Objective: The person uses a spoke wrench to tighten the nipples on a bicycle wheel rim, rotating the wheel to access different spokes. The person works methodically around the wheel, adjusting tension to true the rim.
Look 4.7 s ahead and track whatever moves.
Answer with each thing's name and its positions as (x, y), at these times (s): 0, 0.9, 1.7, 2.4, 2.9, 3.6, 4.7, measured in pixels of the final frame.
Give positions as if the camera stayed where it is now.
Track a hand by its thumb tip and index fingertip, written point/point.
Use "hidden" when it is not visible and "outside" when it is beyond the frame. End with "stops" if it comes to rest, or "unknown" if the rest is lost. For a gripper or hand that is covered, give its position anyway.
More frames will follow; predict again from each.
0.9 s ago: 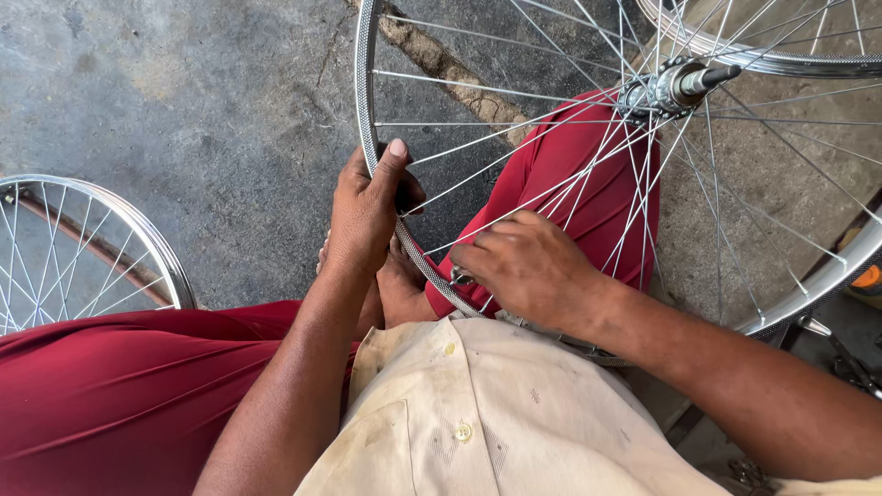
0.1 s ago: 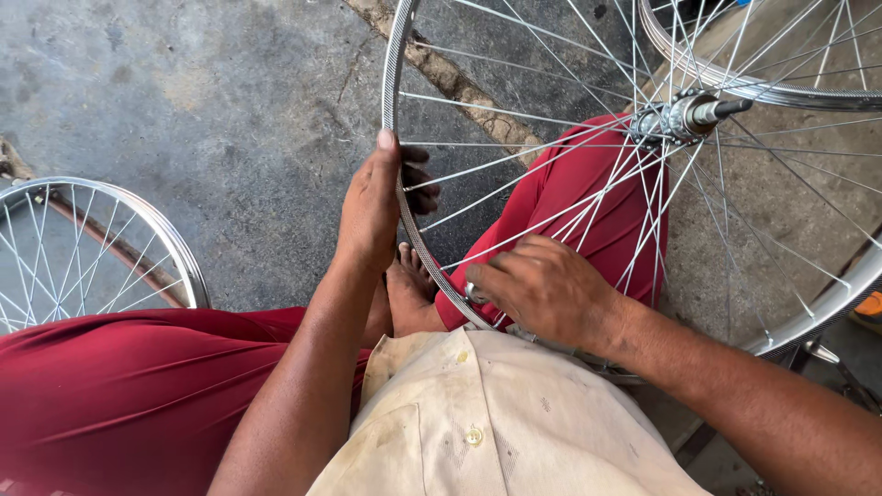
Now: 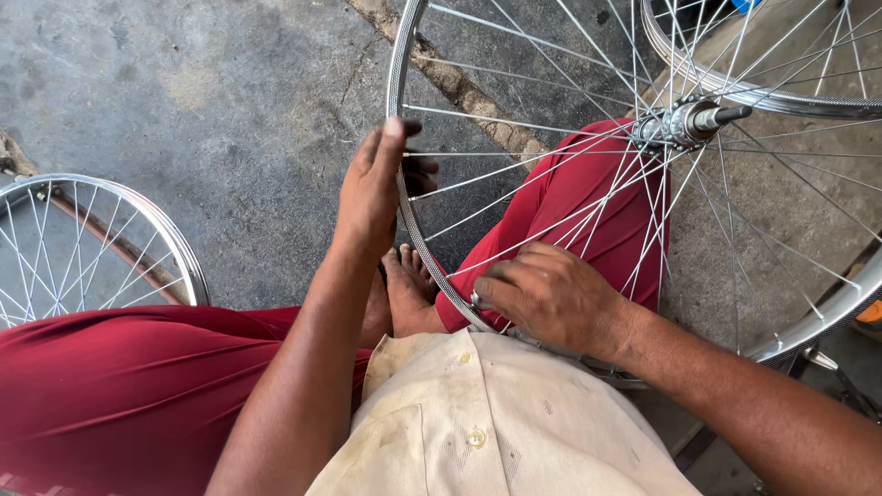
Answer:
silver spoked bicycle wheel: (666, 128) (660, 126) (657, 123) (662, 122) (662, 121) (649, 121) (660, 124)
small round metal spoke wrench: (478, 299) (456, 239) (419, 203) (466, 239) (446, 252) (449, 227) (431, 243)
left hand: (391, 125)/(418, 137) (386, 108)/(418, 144) (388, 103)/(413, 138) (411, 118)/(410, 118) (381, 105)/(414, 124) (394, 115)/(415, 149) (388, 114)/(419, 161)
right hand: (487, 312)/(479, 288) (459, 261)/(449, 211) (421, 218)/(421, 186) (476, 244)/(473, 223) (457, 266)/(456, 254) (470, 243)/(456, 223) (453, 265)/(429, 232)

